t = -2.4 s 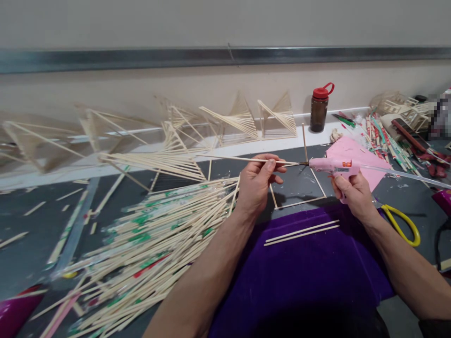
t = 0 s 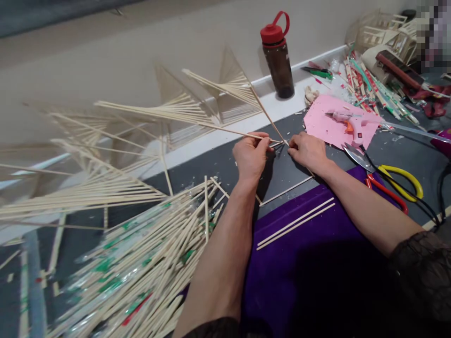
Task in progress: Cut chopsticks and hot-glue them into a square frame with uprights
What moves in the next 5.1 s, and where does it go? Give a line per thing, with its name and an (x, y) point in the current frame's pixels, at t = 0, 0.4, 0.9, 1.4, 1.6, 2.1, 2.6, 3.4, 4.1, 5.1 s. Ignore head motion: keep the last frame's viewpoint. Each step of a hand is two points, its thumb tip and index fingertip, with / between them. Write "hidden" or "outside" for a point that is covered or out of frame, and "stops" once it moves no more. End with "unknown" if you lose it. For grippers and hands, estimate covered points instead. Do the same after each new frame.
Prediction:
single wooden chopstick: (240, 132) (243, 130) (251, 125) (259, 119) (257, 117) (261, 116) (261, 118) (255, 114) (256, 111) (259, 118)
left hand: (268, 138)/(269, 137) (269, 138)/(271, 137) (273, 137)/(275, 138) (276, 136)/(279, 138) (276, 136)/(278, 138) (277, 136)/(279, 137) (277, 136)/(279, 137) (278, 135)/(281, 135) (277, 135)/(281, 135) (277, 139)/(280, 135)
right hand: (290, 149)/(290, 148) (291, 148)/(290, 148) (291, 148)/(290, 147) (291, 149)/(290, 148) (291, 149)/(290, 147) (291, 148)/(291, 147) (291, 147)/(291, 144) (284, 142)/(286, 139) (283, 140)/(284, 139) (294, 135)/(287, 131)

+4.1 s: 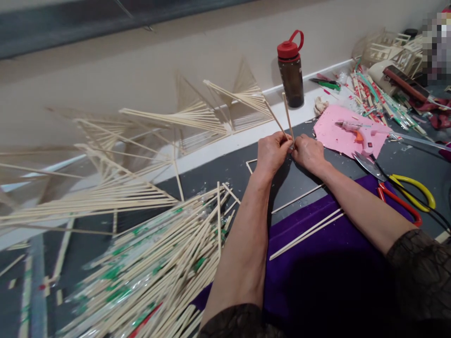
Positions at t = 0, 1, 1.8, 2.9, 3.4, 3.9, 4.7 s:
single wooden chopstick: (277, 121) (279, 127) (284, 127) stops
left hand: (289, 142)/(293, 142) (289, 146)/(291, 143) (244, 164)/(251, 155) (259, 188)/(267, 182) (263, 192)/(270, 185) (250, 179)/(258, 167) (253, 173)/(259, 163)
right hand: (294, 147)/(294, 146) (304, 142)/(297, 139) (306, 132)/(296, 127) (299, 186)/(293, 185) (297, 195)/(294, 197) stops

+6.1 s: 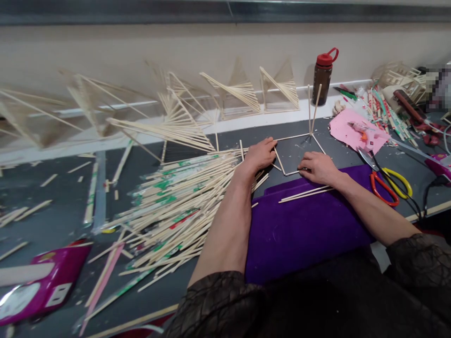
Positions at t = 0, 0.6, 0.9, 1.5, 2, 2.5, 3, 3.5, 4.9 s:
pink hot glue gun: (366, 131) (366, 131) (366, 131) (366, 131) (366, 131) (366, 131) (366, 131) (366, 131) (327, 161)
left hand: (272, 151)/(276, 143) (272, 151)/(276, 143) (272, 151)/(277, 143) (273, 151)/(276, 143) (276, 150)/(275, 139) (267, 148)/(268, 138) (265, 162)/(268, 154) (266, 160)/(267, 155) (278, 160)/(283, 161)
right hand: (299, 171)/(298, 171) (292, 173)/(290, 171) (290, 174)/(288, 173) (288, 174)/(289, 174) (289, 174)/(289, 174) (289, 174)/(289, 174) (289, 175)/(287, 173) (369, 138)/(371, 144) (324, 170)/(324, 167)

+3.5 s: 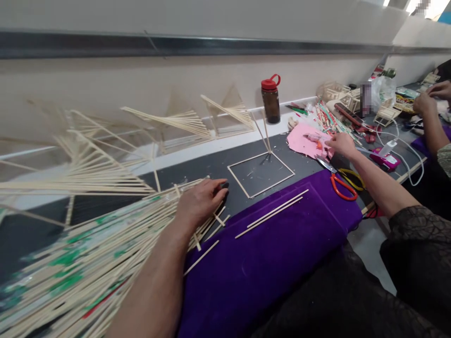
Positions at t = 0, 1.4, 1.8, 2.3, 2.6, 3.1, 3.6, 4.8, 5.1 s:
pink hot glue gun: (322, 142) (287, 174) (277, 185) (274, 188) (275, 187) (276, 187) (277, 187) (286, 169) (301, 160)
left hand: (225, 189)/(227, 182) (240, 185)/(246, 184) stops
right hand: (325, 145)/(327, 150) (285, 185)/(286, 181) (279, 196)/(285, 203) (277, 199)/(284, 201) (277, 198)/(283, 200) (277, 198)/(281, 199) (278, 199)/(280, 199) (286, 179)/(294, 183) (299, 164)/(308, 166)

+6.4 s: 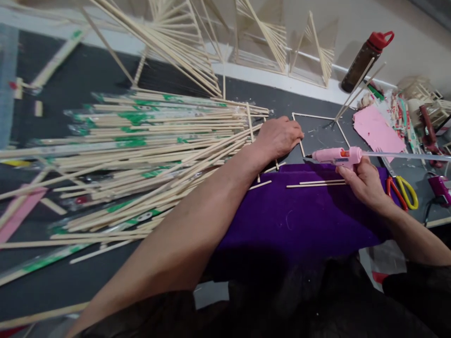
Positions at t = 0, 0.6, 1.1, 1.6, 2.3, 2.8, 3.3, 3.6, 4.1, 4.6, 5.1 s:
pink hot glue gun: (341, 156) (341, 156) (340, 158) (383, 141) stops
right hand: (339, 167)/(349, 175) (338, 167)/(345, 171) (337, 170)/(344, 172) (382, 149)/(375, 150) unknown

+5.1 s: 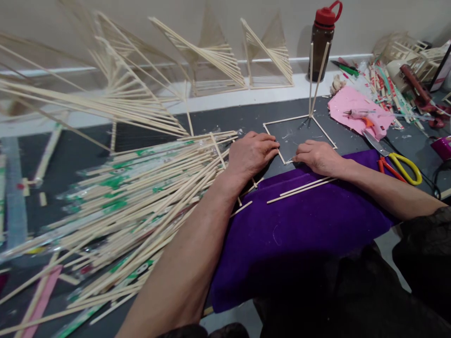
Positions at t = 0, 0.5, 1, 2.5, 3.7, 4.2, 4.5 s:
pair of wooden chopsticks: (303, 189) (303, 189) (303, 189) (303, 189) (360, 59) (318, 87) (316, 93)
left hand: (278, 149)/(279, 148) (278, 148)/(278, 147) (276, 150)/(278, 147) (269, 140)/(273, 138) (290, 150)/(291, 147) (338, 203)/(341, 191) (335, 200)/(339, 190)
right hand: (300, 158)/(295, 165) (298, 158)/(293, 164) (298, 158)/(292, 163) (327, 148)/(322, 150) (344, 77)/(344, 86) (317, 102)/(310, 102) (313, 114)/(309, 118)

